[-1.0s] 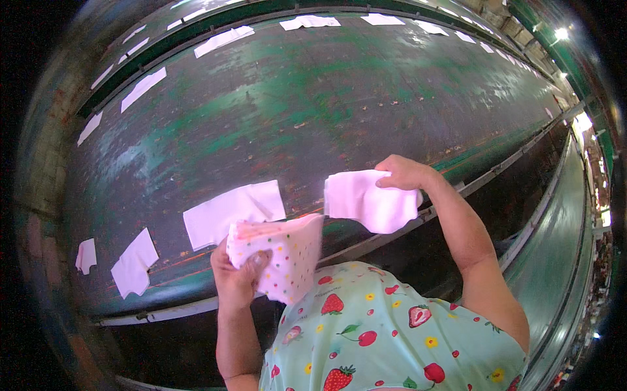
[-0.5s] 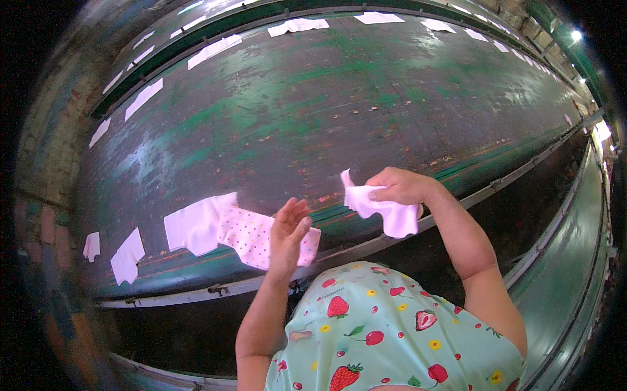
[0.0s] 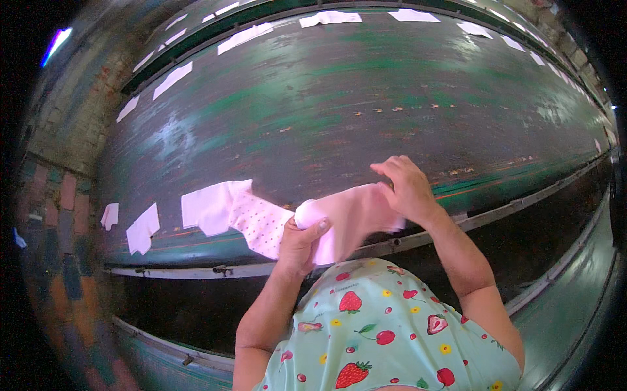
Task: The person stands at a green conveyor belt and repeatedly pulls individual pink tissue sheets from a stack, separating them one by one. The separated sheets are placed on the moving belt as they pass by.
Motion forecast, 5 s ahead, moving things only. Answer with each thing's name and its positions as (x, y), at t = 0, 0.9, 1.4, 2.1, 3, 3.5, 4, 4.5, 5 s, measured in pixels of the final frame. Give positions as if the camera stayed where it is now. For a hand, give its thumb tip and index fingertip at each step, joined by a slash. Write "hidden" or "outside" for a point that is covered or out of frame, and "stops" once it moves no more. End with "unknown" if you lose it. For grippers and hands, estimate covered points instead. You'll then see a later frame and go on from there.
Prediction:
plain pink sheet stack: (345, 221) (335, 211) (355, 204) (361, 209) (357, 210) (357, 209) (353, 209) (284, 224) (281, 242)
single pale pink sheet: hidden hidden hidden hidden hidden hidden hidden (449, 160) (383, 165)
left hand: (327, 220)/(328, 209) (336, 211)/(338, 197) (361, 206)/(358, 195) (362, 212)/(356, 201) (361, 214)/(356, 200) (360, 211)/(354, 197) (350, 212)/(345, 196) (228, 244)/(237, 219) (241, 244)/(252, 217)
right hand: (374, 188)/(373, 176) (353, 206)/(353, 199) (375, 197)/(375, 194) (372, 211)/(373, 206) (370, 214)/(372, 212) (370, 213)/(371, 212) (374, 202)/(379, 200) (492, 134)/(489, 124) (350, 180)/(342, 178)

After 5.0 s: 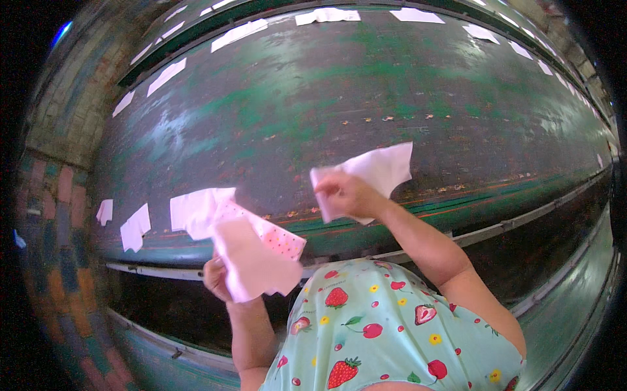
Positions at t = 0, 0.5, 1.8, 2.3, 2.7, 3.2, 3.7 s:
pink polka-dot fabric stack: (268, 235) (268, 235) (268, 235) (268, 235) (268, 235) (257, 238) (327, 251)
plain pink sheet stack: (253, 262) (325, 219) (284, 230) (351, 236) (354, 237) (355, 238) (465, 221)
single pale pink sheet: (367, 178) (356, 186) stops
single pale pink sheet: hidden hidden (447, 174) (467, 163) stops
left hand: (216, 263)/(226, 237) (327, 220)/(320, 205) (236, 233)/(245, 197) (352, 249)/(359, 234) (234, 242)/(221, 233) (240, 237)/(241, 227) (245, 254)/(247, 230)
right hand: (329, 197)/(320, 195) (335, 227)/(331, 219) (492, 156)/(485, 148) (364, 239)/(354, 207) (356, 234)/(353, 226) (356, 233)/(352, 231) (472, 217)/(468, 207)

